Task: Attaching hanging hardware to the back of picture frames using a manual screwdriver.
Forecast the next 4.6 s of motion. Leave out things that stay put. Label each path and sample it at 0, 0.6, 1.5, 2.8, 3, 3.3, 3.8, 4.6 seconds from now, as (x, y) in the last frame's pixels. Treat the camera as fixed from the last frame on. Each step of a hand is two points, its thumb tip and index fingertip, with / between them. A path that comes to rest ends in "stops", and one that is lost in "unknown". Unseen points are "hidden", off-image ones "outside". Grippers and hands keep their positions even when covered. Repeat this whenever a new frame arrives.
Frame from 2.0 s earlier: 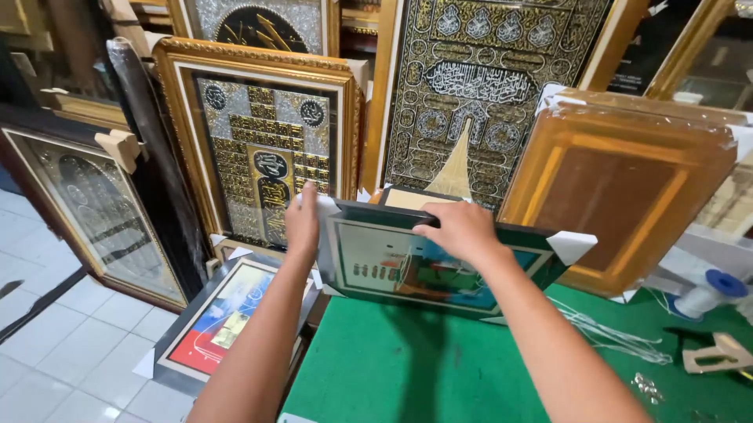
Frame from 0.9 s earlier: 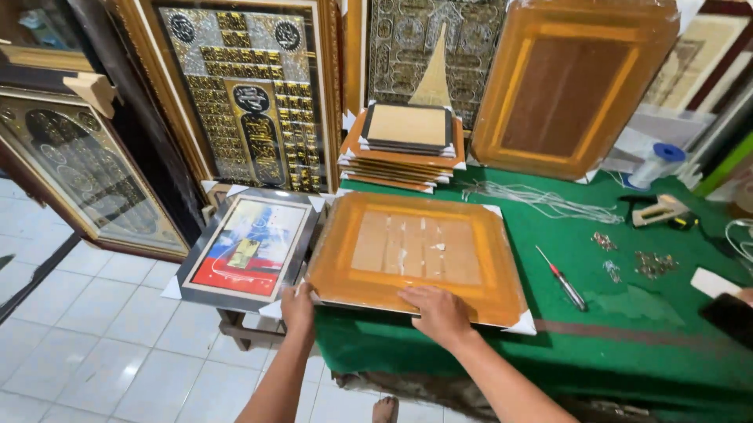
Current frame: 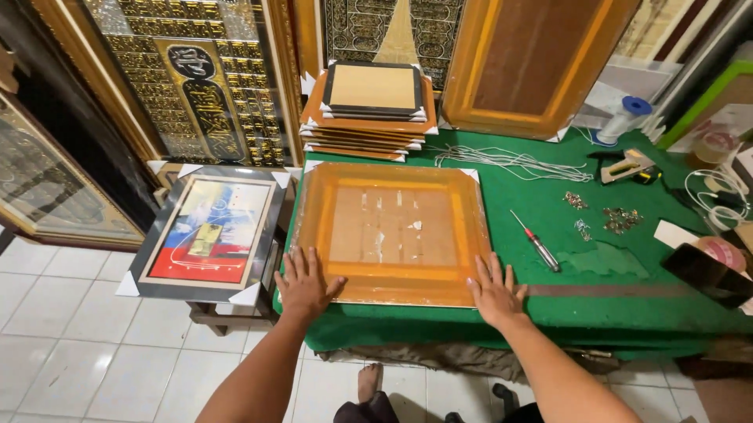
left hand: (342, 276)/(312, 248) (342, 273)/(312, 244) (375, 249)/(359, 218) (571, 234)/(549, 210) (573, 231)/(548, 209) (579, 206)/(564, 198) (571, 187)/(589, 196) (572, 211)/(562, 203)
right hand: (471, 276)/(476, 255) (470, 273)/(476, 252) (471, 252)/(482, 251) (610, 196)/(605, 194) (598, 193)/(599, 189) (609, 193)/(606, 193) (616, 186)/(611, 184) (613, 195)/(610, 192)

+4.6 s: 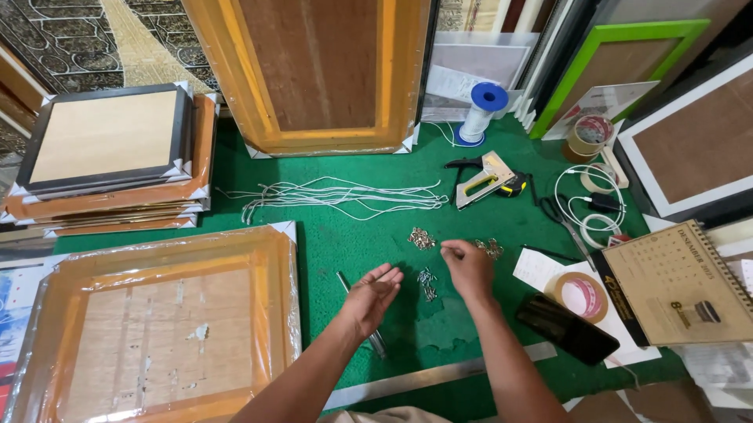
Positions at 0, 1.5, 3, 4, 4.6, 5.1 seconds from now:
left hand: (392, 286)/(390, 265) (376, 261)/(398, 258) (371, 273)/(392, 270) stops
right hand: (442, 253)/(442, 247) (408, 256)/(400, 253) (433, 246)/(435, 245) (425, 245)/(422, 242) (427, 232)/(428, 237) (420, 251)/(417, 249)

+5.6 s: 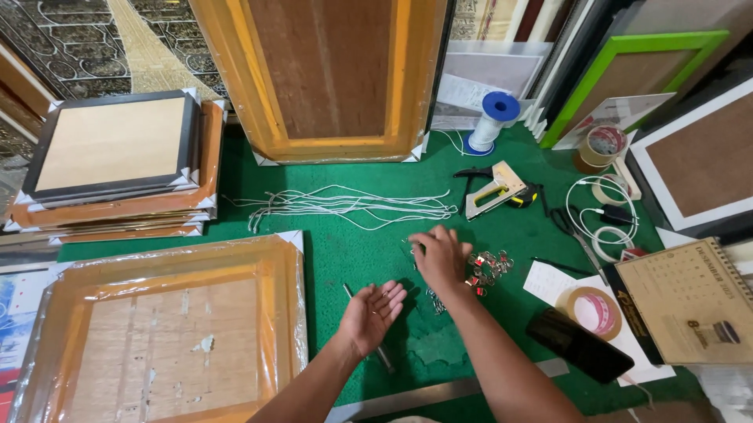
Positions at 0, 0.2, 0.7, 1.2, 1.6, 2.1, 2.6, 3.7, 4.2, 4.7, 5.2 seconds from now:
small metal ring hanger: hidden hidden hidden hidden hidden hidden hidden (249, 337) (188, 357) (163, 360) (147, 366)
small metal ring hanger: hidden hidden hidden hidden (376, 307) (378, 305) hidden (172, 359) hidden hidden hidden
left hand: (374, 286)/(396, 283) (372, 279)/(396, 278) (357, 275)/(396, 276) (379, 282)/(393, 283) (382, 300)/(391, 283) (379, 288)/(396, 281) (348, 292)/(343, 312) (130, 401)/(114, 371) (166, 370)/(170, 368) (149, 373)/(153, 361) (130, 381)/(131, 368)
right hand: (412, 247)/(410, 241) (402, 244)/(405, 240) (392, 256)/(392, 256) (447, 250)/(446, 244) (438, 246)/(443, 239) (439, 236)/(438, 228) (422, 241)/(426, 244) (246, 343)/(253, 323) (208, 360)/(206, 354) (171, 363)/(185, 342) (159, 363)/(170, 352)

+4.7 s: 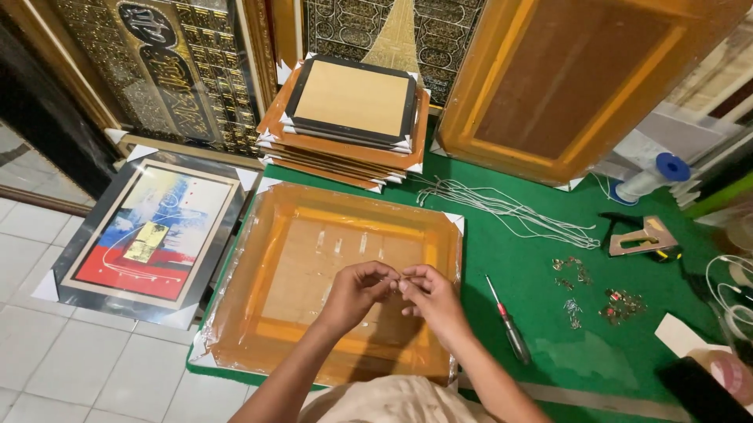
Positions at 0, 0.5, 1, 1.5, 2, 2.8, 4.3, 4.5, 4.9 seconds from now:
left hand: (397, 284)/(400, 276) (398, 283)/(403, 273) (396, 282)/(400, 271) (397, 272)/(385, 262) (391, 280)/(396, 270) (389, 282)/(395, 277) stops

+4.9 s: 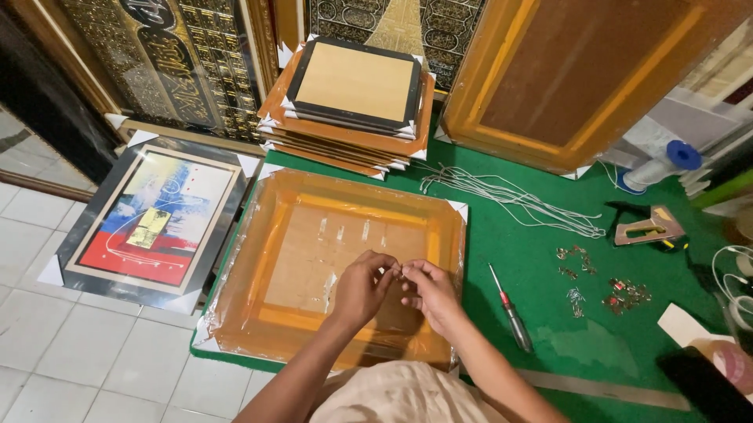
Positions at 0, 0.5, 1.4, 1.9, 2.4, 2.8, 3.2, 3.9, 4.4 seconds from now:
small metal ring hanger: (398, 269) (397, 266) (400, 262) (399, 259) (402, 256) (408, 256) (411, 263) (420, 269) (409, 267)
left hand: (394, 272)/(396, 270) (393, 270)/(395, 268) (398, 265)/(399, 265) (396, 262)/(398, 262) (403, 264)/(399, 251) (408, 264)/(404, 254) (412, 269)/(406, 260) (409, 268)/(404, 258) (379, 255)/(381, 248)
right hand: (404, 269)/(402, 268) (400, 271)/(400, 264) (404, 266)/(403, 261) (408, 263)/(407, 259) (411, 260)/(406, 255) (416, 259)/(410, 254) (416, 266)/(413, 261) (426, 271)/(423, 268) (415, 275)/(407, 263)

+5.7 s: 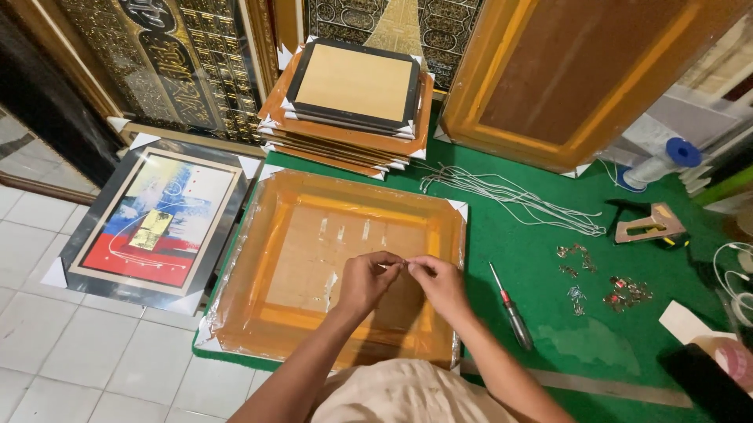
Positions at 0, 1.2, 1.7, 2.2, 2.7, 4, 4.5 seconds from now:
small metal ring hanger: (405, 263) (403, 260) (407, 261) (402, 266) (399, 270) (388, 263) (384, 273)
left hand: (399, 267)/(403, 262) (405, 263)/(405, 259) (398, 268)/(403, 260) (399, 271)/(390, 263) (399, 272)/(382, 261) (377, 268)/(369, 259) (377, 278)/(375, 268)
right hand: (409, 266)/(406, 262) (410, 261)/(407, 260) (413, 261)/(408, 261) (400, 275)/(399, 255) (398, 281)/(400, 267) (424, 260)/(421, 248) (421, 269)/(420, 264)

